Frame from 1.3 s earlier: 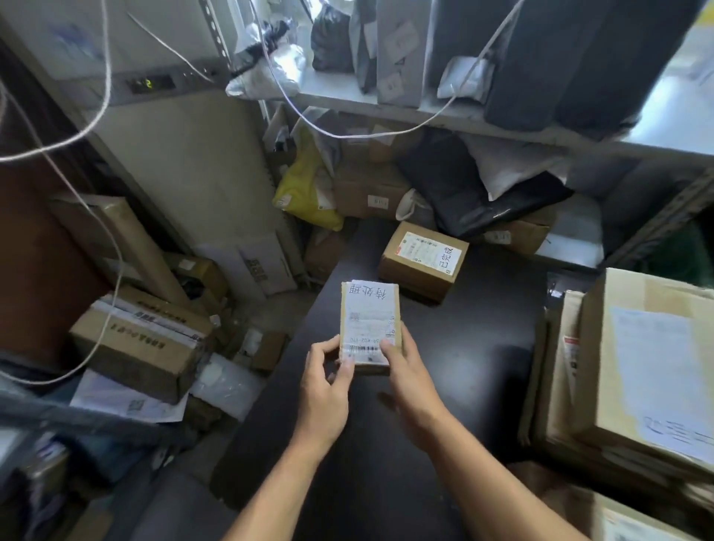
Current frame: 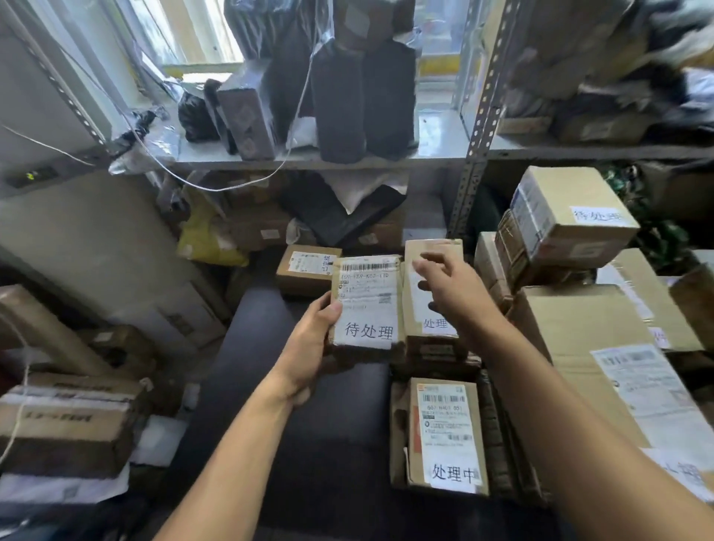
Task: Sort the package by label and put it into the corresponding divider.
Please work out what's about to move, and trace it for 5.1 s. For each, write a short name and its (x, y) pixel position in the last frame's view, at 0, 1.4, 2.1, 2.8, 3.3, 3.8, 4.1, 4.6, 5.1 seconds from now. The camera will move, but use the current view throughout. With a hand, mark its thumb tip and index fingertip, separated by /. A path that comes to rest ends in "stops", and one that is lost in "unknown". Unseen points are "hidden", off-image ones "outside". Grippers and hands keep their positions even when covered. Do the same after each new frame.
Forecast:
small cardboard box labeled 待处理: (367, 306) (593, 317) stops
small cardboard box labeled 已完成: (309, 269) (309, 269) (309, 269) (309, 269) (309, 269) (300, 274) (304, 281) (296, 297) (333, 271)
left hand: (339, 300)/(347, 290) (623, 293)/(632, 281) (571, 256)/(541, 242) (254, 235)/(250, 235) (288, 284)/(283, 284) (303, 285)/(290, 285) (288, 296)/(279, 294) (276, 307)/(274, 305) (299, 285)/(302, 288)
right hand: (415, 254)/(416, 251) (691, 311)/(668, 288) outside (339, 222)/(339, 220) (329, 269)/(332, 275) (323, 252)/(331, 253) (316, 271)/(325, 270) (314, 289)/(315, 298) (364, 260)/(361, 270)

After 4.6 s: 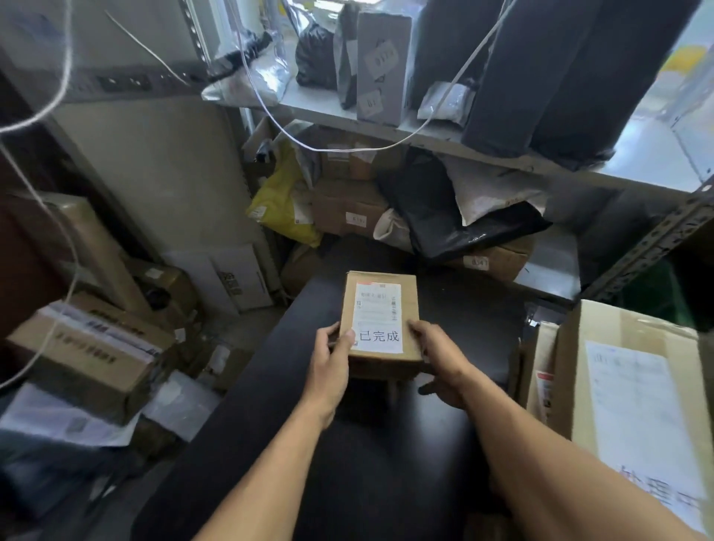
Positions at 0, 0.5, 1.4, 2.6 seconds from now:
small cardboard box labeled 已完成: (380, 321) (514, 348) hidden hidden
left hand: (353, 330)/(350, 324) (471, 380)/(453, 369) unknown
right hand: (410, 321)/(405, 331) (587, 350)/(558, 357) unknown

